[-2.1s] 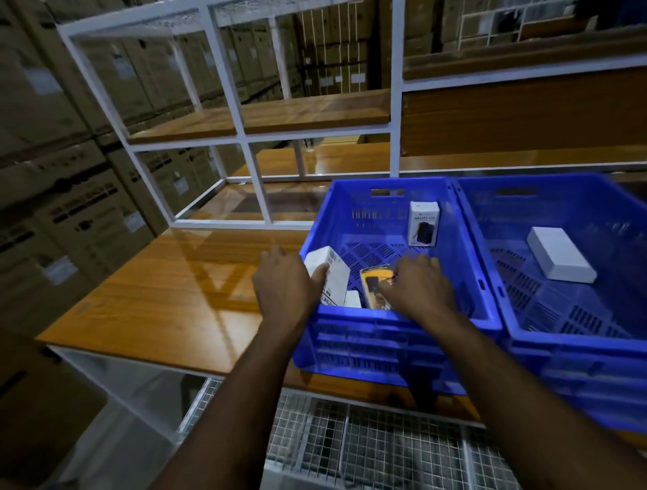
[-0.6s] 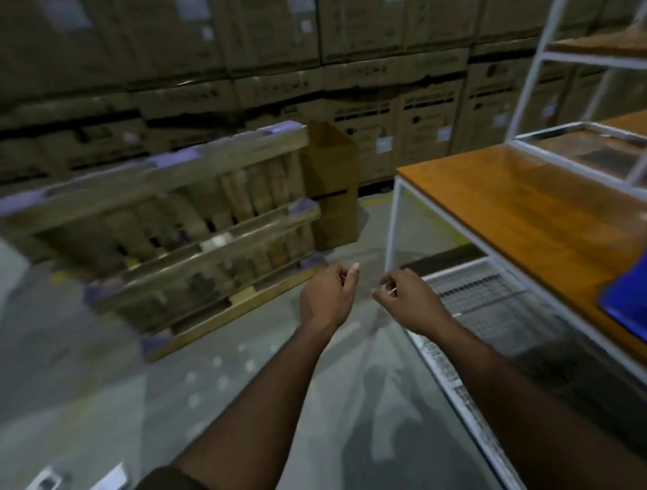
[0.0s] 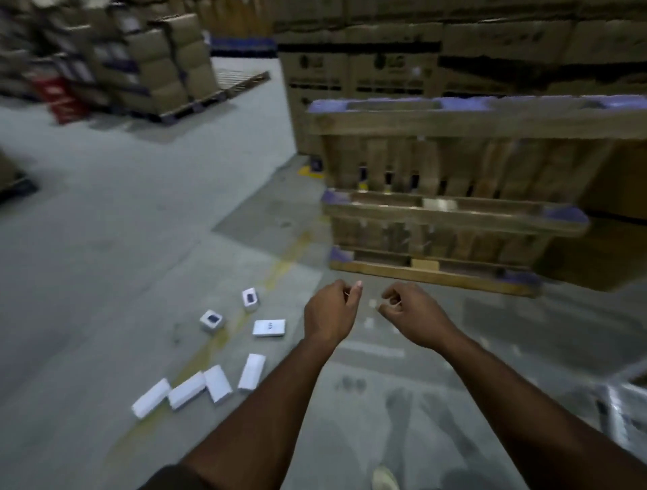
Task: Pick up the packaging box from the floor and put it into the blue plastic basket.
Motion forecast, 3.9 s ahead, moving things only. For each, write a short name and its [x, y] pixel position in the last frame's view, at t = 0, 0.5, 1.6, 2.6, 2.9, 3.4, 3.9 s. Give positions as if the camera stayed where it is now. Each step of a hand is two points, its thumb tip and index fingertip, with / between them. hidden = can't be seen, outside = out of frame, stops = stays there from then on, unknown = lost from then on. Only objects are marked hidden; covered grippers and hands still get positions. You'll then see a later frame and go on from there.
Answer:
small white and orange 65W product box: [211, 320] [211, 320] [211, 320] [211, 320] [210, 316] [225, 307] [210, 244]
small white and orange 65W product box: [251, 298] [251, 298] [251, 298] [251, 298] [248, 295] [235, 296] [225, 240]
left hand: [355, 280]/[349, 297] [251, 289]/[254, 306] [156, 259]/[158, 271] [222, 312]/[207, 316] [223, 314]/[206, 313] [223, 300]/[220, 304] [211, 235]/[211, 244]
right hand: [372, 302]/[379, 293] [277, 302]/[280, 295] [186, 257]/[192, 252] [239, 304]/[247, 295] [241, 306]/[248, 292] [230, 295]/[241, 295] [227, 229]/[228, 240]

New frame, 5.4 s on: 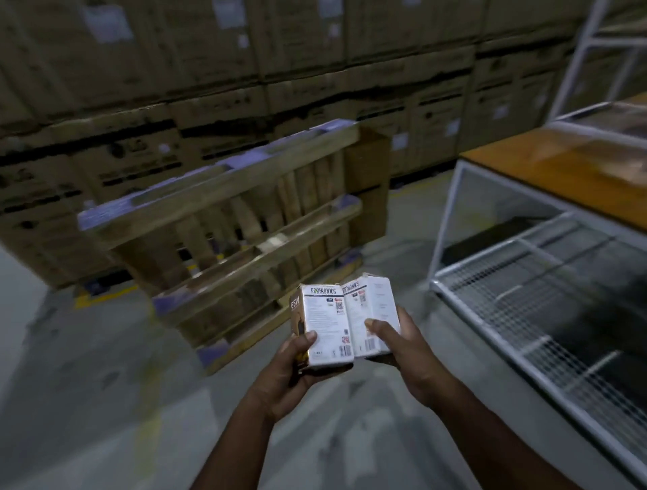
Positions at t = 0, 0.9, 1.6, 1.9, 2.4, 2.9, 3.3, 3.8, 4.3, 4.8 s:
small white and orange 65W product box: [321, 325] outside outside outside outside outside outside hidden hidden hidden
small white and orange 65W product box: [370, 315] outside outside outside outside outside outside hidden hidden hidden
left hand: [335, 335]/[339, 319] outside outside outside outside outside outside [605, 174]/[588, 167] [399, 293]/[384, 287] [290, 410]/[274, 415]
right hand: [374, 319]/[380, 306] outside outside outside outside outside outside [617, 181]/[613, 178] [413, 293]/[406, 288] [304, 389]/[294, 384]

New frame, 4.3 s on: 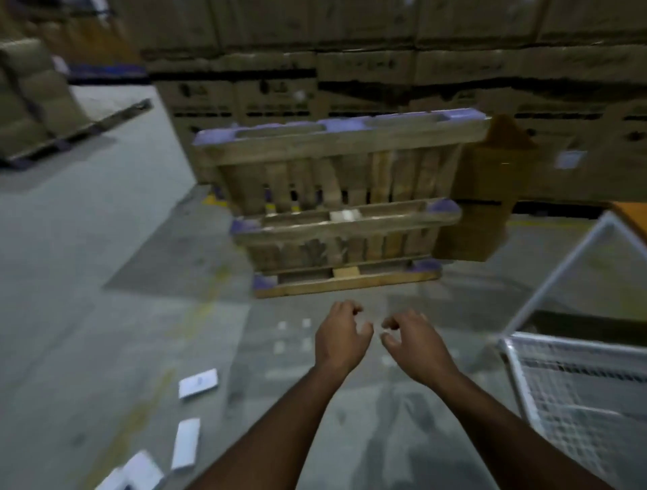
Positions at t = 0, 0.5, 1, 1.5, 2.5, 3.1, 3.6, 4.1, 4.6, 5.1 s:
long white box with blue lettering: [144, 471] [144, 471] [144, 471] [144, 471] [144, 471] [158, 450] [177, 442] [154, 426] [134, 352] [123, 313]
long white box: [186, 444] [186, 444] [186, 444] [186, 444] [186, 444] [178, 444] [199, 432] [171, 425] [154, 337] [141, 316]
left hand: [369, 320]/[362, 307] [213, 354]/[203, 349] [108, 415]/[100, 415] [29, 450]/[26, 453] [144, 456]/[123, 478] [152, 456]/[147, 468] [173, 442]/[164, 453] [156, 410]/[164, 424] [124, 337]/[146, 349] [114, 300]/[143, 314]
right hand: [382, 329]/[382, 320] [233, 346]/[233, 338] [128, 398]/[129, 387] [57, 424]/[64, 414] [160, 435]/[178, 424] [161, 446]/[185, 424] [186, 433]/[206, 410] [158, 415]/[167, 413] [157, 319]/[146, 334] [152, 289]/[157, 304]

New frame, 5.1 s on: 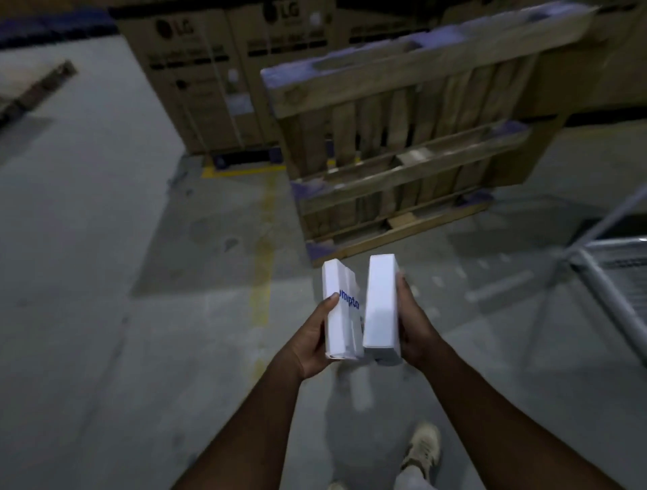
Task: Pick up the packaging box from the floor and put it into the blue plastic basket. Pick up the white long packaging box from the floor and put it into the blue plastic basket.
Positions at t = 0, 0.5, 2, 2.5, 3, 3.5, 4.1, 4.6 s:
long white box with blue lettering: [342, 310] outside hidden hidden hidden hidden hidden hidden
long white box: [382, 308] outside hidden hidden hidden hidden hidden hidden
left hand: [350, 297]/[363, 305] outside unknown
right hand: [398, 271]/[379, 290] outside unknown

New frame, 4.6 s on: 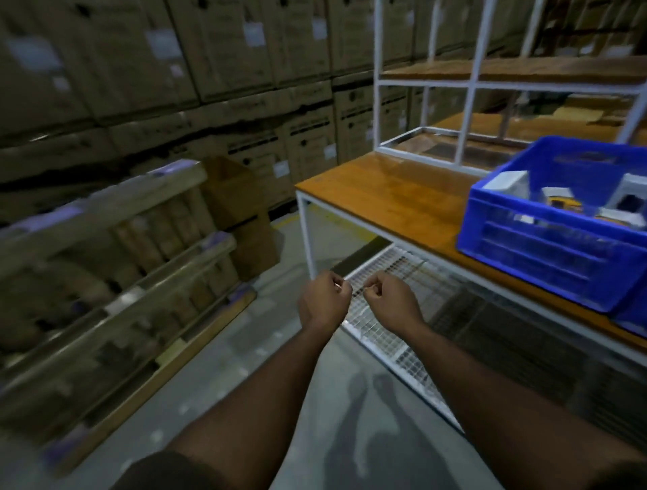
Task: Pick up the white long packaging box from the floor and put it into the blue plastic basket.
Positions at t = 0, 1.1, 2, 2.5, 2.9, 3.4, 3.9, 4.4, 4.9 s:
left hand: [340, 284]/[338, 292] outside unknown
right hand: [364, 291]/[360, 293] outside outside unknown

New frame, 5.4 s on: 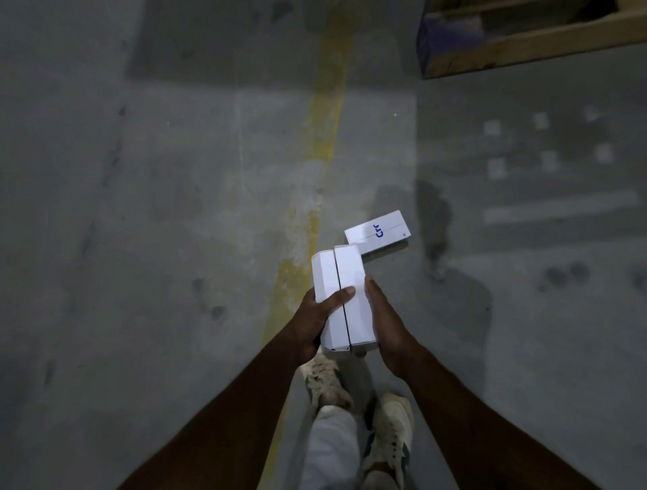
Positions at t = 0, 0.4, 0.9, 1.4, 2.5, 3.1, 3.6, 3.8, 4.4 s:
long white box: [329, 301] [318, 272] [335, 261] [348, 230] hidden hidden hidden hidden hidden
long white box: [355, 297] [341, 269] [353, 258] [367, 229] hidden hidden hidden hidden hidden
wide white box marked Crr: [377, 232] [377, 232] [376, 234] [397, 219] hidden hidden hidden hidden hidden
left hand: [352, 292]/[346, 284] [343, 254]/[318, 261] [354, 245]/[326, 255] [370, 214]/[346, 223] unknown
right hand: [364, 275]/[349, 282] [370, 247]/[374, 247] [378, 240]/[368, 211] [379, 223]/[410, 208] unknown

